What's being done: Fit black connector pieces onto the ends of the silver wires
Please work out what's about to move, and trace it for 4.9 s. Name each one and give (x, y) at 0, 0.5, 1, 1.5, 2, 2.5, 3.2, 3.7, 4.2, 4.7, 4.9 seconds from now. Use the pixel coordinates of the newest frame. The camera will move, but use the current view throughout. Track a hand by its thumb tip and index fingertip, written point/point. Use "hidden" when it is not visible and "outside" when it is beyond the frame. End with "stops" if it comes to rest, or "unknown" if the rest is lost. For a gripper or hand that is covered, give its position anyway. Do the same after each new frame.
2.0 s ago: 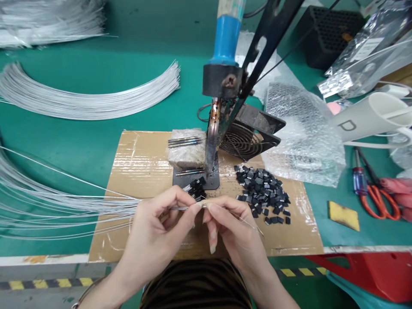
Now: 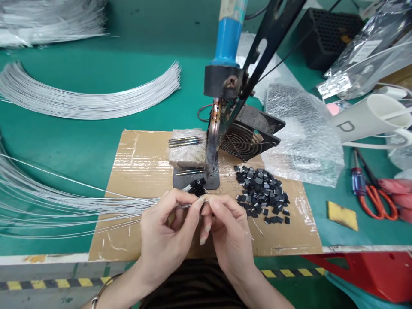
pair of silver wires: (97, 188) (96, 188) (97, 188) (95, 188) (95, 188) (95, 189) (101, 192) (99, 190) (104, 190) (109, 186) (110, 186)
thin solder wire: (236, 218) (235, 216) (235, 216) (236, 215) (237, 213) (236, 219) (275, 223) (272, 217) (258, 211) (246, 216) (246, 217)
small black connector: hidden hidden hidden hidden hidden hidden (242, 199) (241, 196) (224, 193) (208, 198) (208, 198)
left hand: (197, 203)/(198, 207) (196, 199)/(195, 204) (198, 201)/(198, 206) (198, 202)/(198, 209) (198, 204)/(196, 212) (198, 204)/(198, 209) (196, 200)/(197, 203) (196, 200)/(198, 206) (197, 198)/(198, 202) (205, 199)/(206, 208) (205, 200)/(206, 209)
right hand: (211, 199)/(205, 209) (208, 200)/(203, 200) (210, 202)/(205, 203) (211, 202)/(207, 205) (212, 204)/(209, 208) (212, 204)/(208, 206) (246, 199)/(245, 195) (244, 194)/(246, 195) (226, 194)/(223, 191) (213, 194)/(209, 194) (212, 194)/(209, 194)

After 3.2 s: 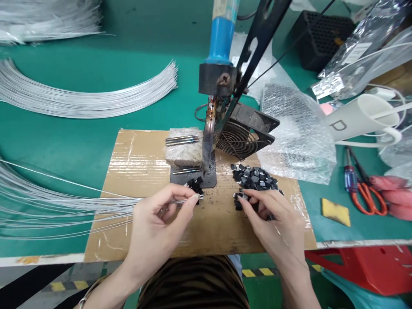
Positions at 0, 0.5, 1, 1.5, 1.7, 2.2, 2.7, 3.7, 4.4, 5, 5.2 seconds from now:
pair of silver wires: (97, 191) (95, 189) (100, 188) (105, 184) (105, 184) (105, 181) (107, 178) (108, 169) (105, 169) stops
thin solder wire: (270, 220) (268, 214) (254, 208) (242, 213) (242, 213) (240, 209) (239, 215) (240, 208) (239, 208) stops
small black connector: (239, 197) (238, 194) (221, 191) (205, 195) (205, 196) (202, 192) (202, 182) (205, 175) stops
left hand: (193, 198)/(194, 201) (193, 198)/(195, 204) (194, 196)/(195, 200) (202, 197)/(203, 206) (201, 197)/(203, 206) (201, 194)/(201, 200) (199, 185)/(199, 189) (199, 176)/(199, 180) stops
right hand: (243, 197)/(242, 193) (241, 192)/(243, 193) (222, 191)/(220, 189) (209, 191)/(206, 192) (209, 192)/(205, 192) (230, 193)/(214, 177) (228, 193)/(228, 209) (220, 186)/(226, 201) stops

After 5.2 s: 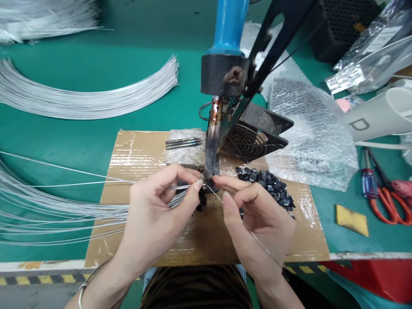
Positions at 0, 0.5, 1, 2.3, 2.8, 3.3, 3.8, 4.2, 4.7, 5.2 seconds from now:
pair of silver wires: (97, 179) (94, 179) (93, 179) (90, 178) (88, 179) (87, 179) (85, 179) (84, 179) (104, 183) (116, 209)
thin solder wire: (246, 226) (244, 226) (243, 226) (237, 228) (236, 228) (236, 228) (236, 229) (235, 228) (242, 231) (326, 221)
left hand: (200, 184)/(201, 188) (200, 187)/(201, 191) (199, 187)/(202, 191) (199, 187)/(202, 191) (199, 188)/(202, 192) (201, 187)/(203, 193) (199, 187)/(202, 193) (199, 188)/(202, 193) (192, 192)/(194, 195) (174, 202)/(178, 190)
right hand: (223, 197)/(230, 215) (223, 198)/(228, 216) (222, 198)/(228, 216) (218, 202)/(221, 215) (219, 202)/(221, 214) (218, 201)/(220, 212) (217, 203)/(219, 212) (217, 202)/(219, 210) (220, 201)/(224, 212) (355, 219)/(300, 197)

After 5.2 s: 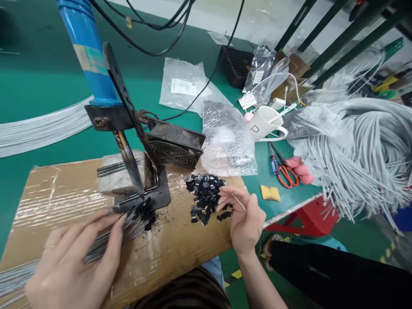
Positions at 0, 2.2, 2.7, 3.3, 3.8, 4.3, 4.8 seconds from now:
thin solder wire: (239, 203) hidden hidden (160, 253) (162, 248) (174, 257) (173, 256)
left hand: (121, 233)/(122, 219) outside outside outside (21, 307)/outside (80, 285)/(93, 260) (137, 254)/(140, 262)

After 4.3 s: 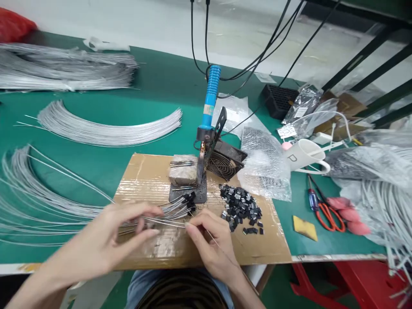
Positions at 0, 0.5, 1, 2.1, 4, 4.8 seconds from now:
thin solder wire: (212, 237) (211, 236) (219, 225) (215, 220) hidden (213, 220)
pair of silver wires: (109, 199) (99, 197) (114, 197) (116, 195) (114, 212) (113, 198)
left hand: (154, 228)/(161, 217) (188, 224)/(185, 233) (190, 216)/(185, 226) (189, 216)/(184, 225) (191, 218)/(189, 228) (189, 215)/(188, 223)
right hand: (187, 225)/(186, 238) (194, 226)/(190, 237) (203, 215)/(195, 217) (196, 215)/(193, 217) unknown

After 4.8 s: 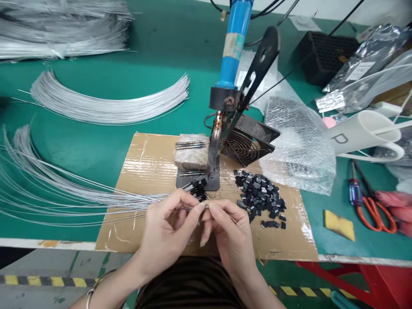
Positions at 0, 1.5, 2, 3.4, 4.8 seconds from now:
thin solder wire: (230, 217) (234, 219) (235, 217) (237, 223) (266, 220)
pair of silver wires: (106, 188) (113, 185) (114, 186) (119, 187) (122, 186)
left hand: (199, 206)/(199, 215) (199, 206)/(201, 212) (199, 208)/(199, 214) (203, 208)/(203, 211) (198, 202)/(197, 205)
right hand: (211, 205)/(206, 214) (210, 207)/(207, 209) (212, 207)/(209, 211) (215, 207)/(209, 209) (236, 199)/(237, 202)

